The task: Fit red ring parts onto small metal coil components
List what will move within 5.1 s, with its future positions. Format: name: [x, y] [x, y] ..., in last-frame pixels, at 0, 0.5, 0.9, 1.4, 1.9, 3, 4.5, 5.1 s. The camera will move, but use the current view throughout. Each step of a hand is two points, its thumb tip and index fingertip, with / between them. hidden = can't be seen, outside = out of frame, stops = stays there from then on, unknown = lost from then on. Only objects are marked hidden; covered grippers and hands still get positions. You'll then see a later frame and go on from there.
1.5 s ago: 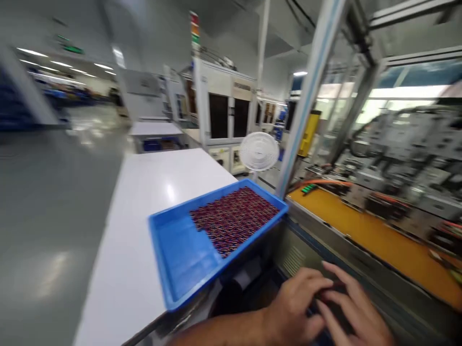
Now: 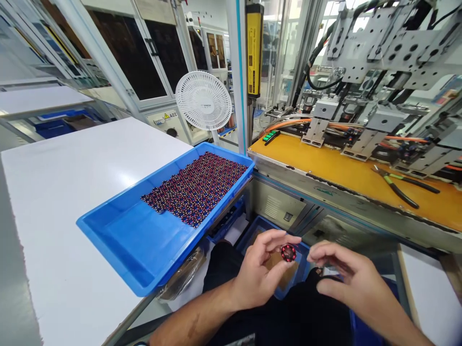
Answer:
small metal coil with red ring: [288, 253] [289, 257] [297, 266] [301, 279] [304, 291] [301, 285] [307, 287] [312, 298]
left hand: [292, 264]/[284, 236] [295, 274]/[281, 236] [298, 283]/[295, 254] [302, 293]/[304, 267] [305, 309]/[310, 285] [301, 310]/[304, 272] [310, 316]/[311, 270] [292, 310]/[301, 275]
right hand: [308, 284]/[308, 265] [307, 273]/[307, 283] [316, 272]/[312, 287] [315, 274]/[320, 293] [316, 283]/[314, 277] [315, 294]/[316, 310] [324, 290]/[318, 297] [329, 300]/[327, 305]

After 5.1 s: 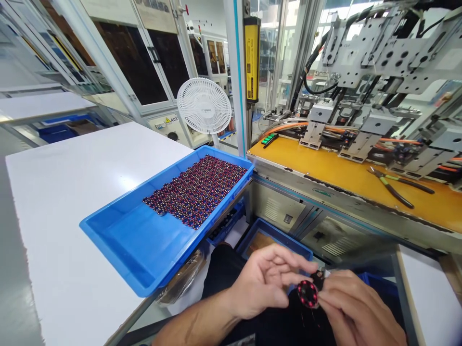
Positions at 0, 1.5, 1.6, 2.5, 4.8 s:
small metal coil with red ring: [308, 293] [300, 269] [300, 269] [304, 269] hidden
left hand: [288, 304]/[298, 272] [297, 295]/[295, 269] [295, 302]/[281, 272] [308, 290]/[298, 263] [302, 286]/[312, 275]

